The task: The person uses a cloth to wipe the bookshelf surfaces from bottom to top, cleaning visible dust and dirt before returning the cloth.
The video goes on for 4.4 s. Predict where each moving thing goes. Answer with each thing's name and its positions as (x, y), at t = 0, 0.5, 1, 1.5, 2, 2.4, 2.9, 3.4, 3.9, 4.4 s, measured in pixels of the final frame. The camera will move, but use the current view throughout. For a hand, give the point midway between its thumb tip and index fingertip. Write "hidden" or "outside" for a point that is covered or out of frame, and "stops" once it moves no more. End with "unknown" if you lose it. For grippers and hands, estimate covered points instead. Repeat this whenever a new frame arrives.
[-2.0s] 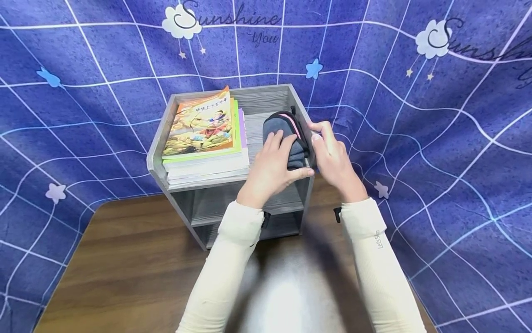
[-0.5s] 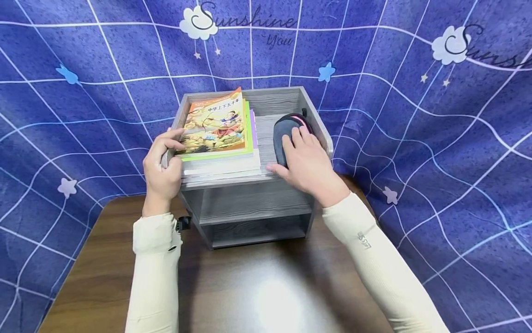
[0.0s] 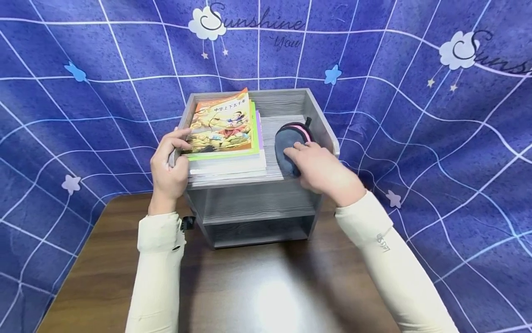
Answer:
dark gray cloth with pink lining: (294, 148) (285, 134) (276, 122) (277, 127) (279, 137) (280, 146) (282, 152) (284, 157) (287, 137) (290, 109)

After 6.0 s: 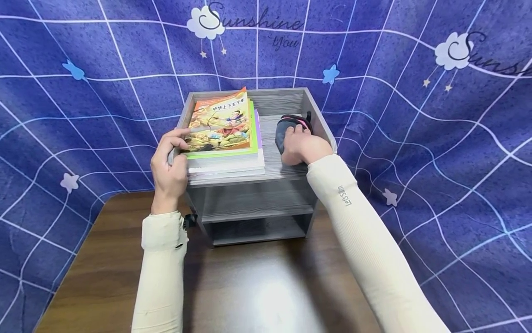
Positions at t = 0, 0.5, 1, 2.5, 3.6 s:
dark gray cloth with pink lining: (293, 136) (296, 148) (296, 152) (299, 166) (201, 88)
left hand: (178, 153) (177, 153) (178, 153) (188, 184) (187, 185)
right hand: (282, 140) (286, 153) (285, 166) (301, 170) (198, 100)

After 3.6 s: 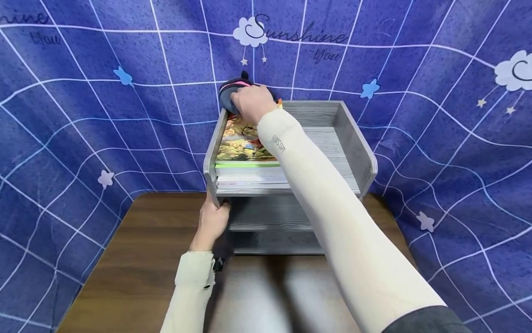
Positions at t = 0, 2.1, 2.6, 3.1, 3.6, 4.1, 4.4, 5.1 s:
dark gray cloth with pink lining: (239, 97) (333, 95) (343, 94) (360, 110) (374, 130) (382, 155) (370, 181) (355, 220)
right hand: (235, 109) (330, 95) (340, 97) (360, 116) (377, 141) (381, 167) (372, 191) (358, 230)

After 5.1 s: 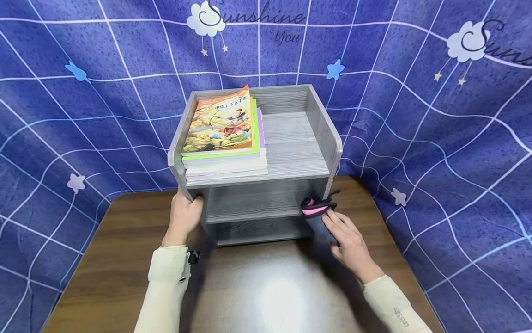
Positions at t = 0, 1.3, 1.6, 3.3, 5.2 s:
dark gray cloth with pink lining: (319, 217) (312, 246) (314, 246) (298, 276) (138, 129)
left hand: (191, 189) (190, 190) (191, 188) (227, 243) (115, 119)
right hand: (323, 227) (314, 249) (317, 249) (336, 173) (317, 153)

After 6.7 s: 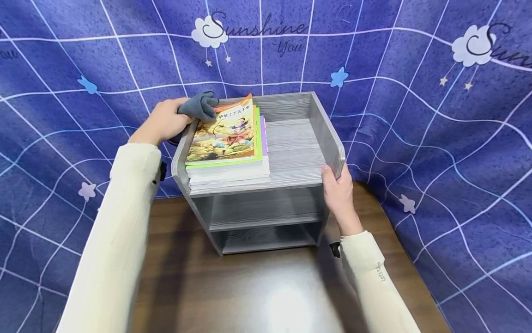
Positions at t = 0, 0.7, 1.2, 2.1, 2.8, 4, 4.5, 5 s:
dark gray cloth with pink lining: (194, 110) (172, 156) (180, 192) (209, 255) (211, 266) (118, 109) (203, 104) (193, 116)
left hand: (191, 111) (167, 151) (168, 195) (208, 258) (216, 266) (118, 110) (196, 103) (189, 117)

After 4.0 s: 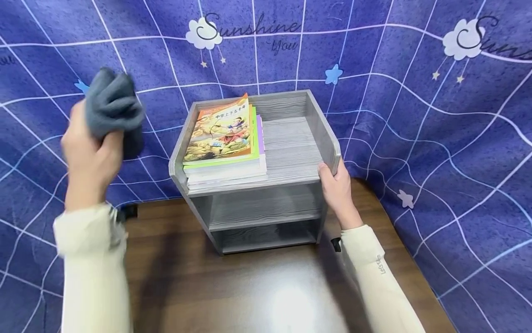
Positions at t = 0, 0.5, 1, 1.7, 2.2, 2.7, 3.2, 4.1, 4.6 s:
dark gray cloth with pink lining: (115, 111) (199, 104) (190, 117) (177, 158) (186, 201) (203, 235) (216, 253) (217, 265) (245, 266)
left hand: (115, 112) (193, 103) (186, 118) (172, 157) (181, 207) (201, 237) (212, 255) (223, 266) (239, 267)
right hand: (317, 160) (317, 159) (317, 158) (318, 159) (316, 161) (316, 162) (317, 161) (325, 132) (318, 125)

